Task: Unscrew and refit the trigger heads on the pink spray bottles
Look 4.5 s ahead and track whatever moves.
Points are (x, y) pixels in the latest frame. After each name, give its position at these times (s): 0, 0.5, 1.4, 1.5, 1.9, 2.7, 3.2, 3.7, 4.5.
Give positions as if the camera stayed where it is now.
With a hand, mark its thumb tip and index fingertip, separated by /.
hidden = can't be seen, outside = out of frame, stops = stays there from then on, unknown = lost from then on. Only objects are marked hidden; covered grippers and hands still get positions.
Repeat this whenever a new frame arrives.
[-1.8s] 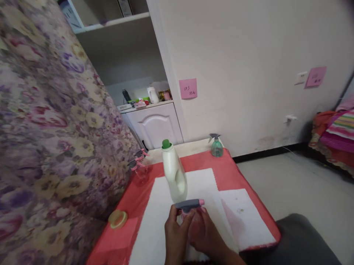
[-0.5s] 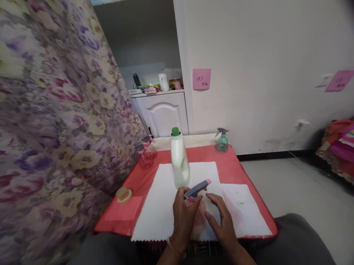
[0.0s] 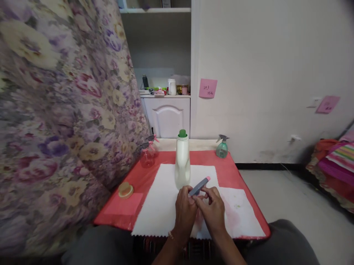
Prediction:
left hand: (197, 196)/(195, 191) (193, 203)/(196, 190) (193, 204)/(194, 189) (191, 204)/(195, 187) (197, 203)/(198, 187) (200, 194)/(200, 190) (197, 191)/(198, 184) (194, 188)/(191, 185) (191, 190)/(196, 188)
right hand: (196, 196)/(198, 190) (198, 197)/(194, 193) (197, 197)/(196, 194) (198, 197)/(196, 194) (199, 198)/(196, 194) (194, 211)/(196, 191) (191, 219)/(199, 192) (190, 219)/(204, 195) (200, 226)/(197, 199)

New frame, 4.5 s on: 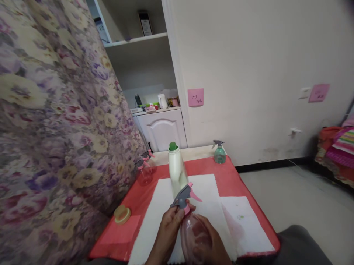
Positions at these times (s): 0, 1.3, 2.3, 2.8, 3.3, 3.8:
right hand: (194, 250)/(193, 217) (201, 249)/(194, 226) (199, 251)/(197, 219) (207, 235)/(196, 223) (208, 223)/(194, 226) (211, 217)/(205, 228)

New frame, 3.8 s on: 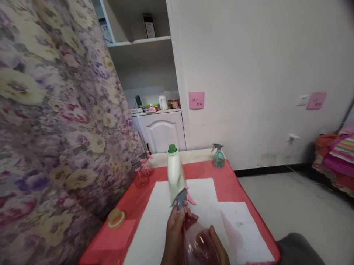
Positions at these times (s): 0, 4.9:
pink spray bottle with grey trigger head: (195, 237) (184, 231)
left hand: (183, 208)/(188, 206) (173, 213)/(173, 205)
right hand: (211, 224)/(204, 237) (205, 223)/(192, 231)

